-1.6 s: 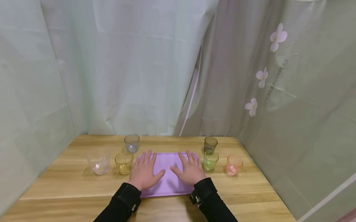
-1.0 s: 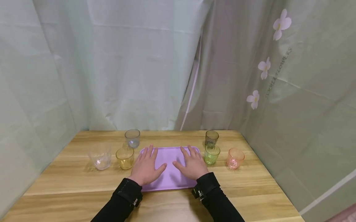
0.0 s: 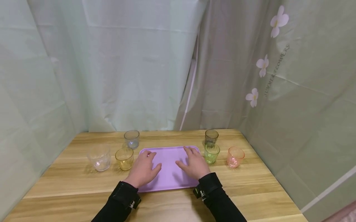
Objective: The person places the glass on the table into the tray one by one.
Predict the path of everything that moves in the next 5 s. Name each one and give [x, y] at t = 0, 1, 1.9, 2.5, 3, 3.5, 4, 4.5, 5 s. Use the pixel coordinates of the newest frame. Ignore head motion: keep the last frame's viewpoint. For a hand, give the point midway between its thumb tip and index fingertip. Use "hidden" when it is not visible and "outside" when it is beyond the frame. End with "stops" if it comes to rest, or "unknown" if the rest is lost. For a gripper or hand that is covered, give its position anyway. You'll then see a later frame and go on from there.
pink glass: [235, 158] [235, 158] [235, 158] [234, 158] [234, 158] [235, 158] [235, 156] [236, 151] [236, 147]
left hand: [151, 159] [131, 170] [132, 173] stops
right hand: [174, 155] [213, 129] [234, 148] [230, 155] [229, 157] [228, 157] [230, 155] [231, 150] [231, 147]

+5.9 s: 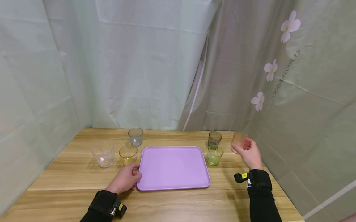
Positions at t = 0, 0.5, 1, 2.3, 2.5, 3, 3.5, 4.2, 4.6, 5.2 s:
pink glass: [239, 144] [238, 140] [235, 136] [220, 130] [216, 129] [208, 131] [198, 132] [190, 135] [185, 137] [179, 140]
right hand: [233, 142] [232, 138] [229, 134] [213, 128] [210, 128] [201, 130] [192, 132] [183, 135] [179, 137] [172, 140]

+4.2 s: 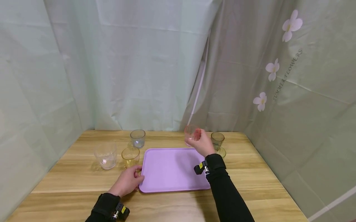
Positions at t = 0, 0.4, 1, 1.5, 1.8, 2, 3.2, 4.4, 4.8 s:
pink glass: [192, 136] [187, 138] [181, 141] [176, 142] [173, 143] [171, 144] [161, 150] [156, 152] [157, 152]
right hand: [185, 136] [181, 138] [174, 141] [168, 144] [164, 145] [163, 145] [153, 150] [149, 153] [154, 150]

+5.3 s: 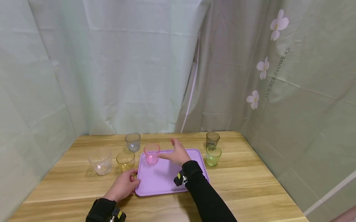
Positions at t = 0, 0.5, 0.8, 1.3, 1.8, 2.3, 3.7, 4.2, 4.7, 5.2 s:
right hand: [159, 147] [169, 142] [175, 140] [184, 136] [194, 133] [206, 131] [208, 149] [207, 151] [207, 154] [206, 154]

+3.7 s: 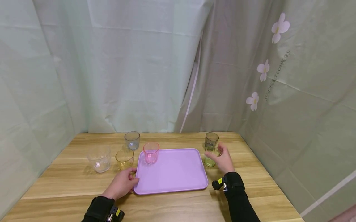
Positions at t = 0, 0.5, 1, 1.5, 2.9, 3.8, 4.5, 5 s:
green glass: [211, 157] [211, 156] [211, 157] [211, 156] [210, 152] [207, 147] [203, 144] [198, 143]
right hand: [207, 149] [206, 151] [206, 154] [205, 154] [205, 150] [201, 147] [197, 144] [192, 143]

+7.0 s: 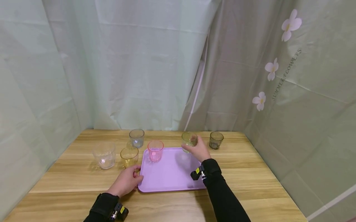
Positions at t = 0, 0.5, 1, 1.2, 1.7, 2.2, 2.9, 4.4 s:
green glass: [189, 142] [185, 144] [180, 147] [179, 148] [177, 150] stops
right hand: [180, 142] [177, 142] [173, 146] [171, 147] [169, 148] [168, 149] [169, 150] [179, 138]

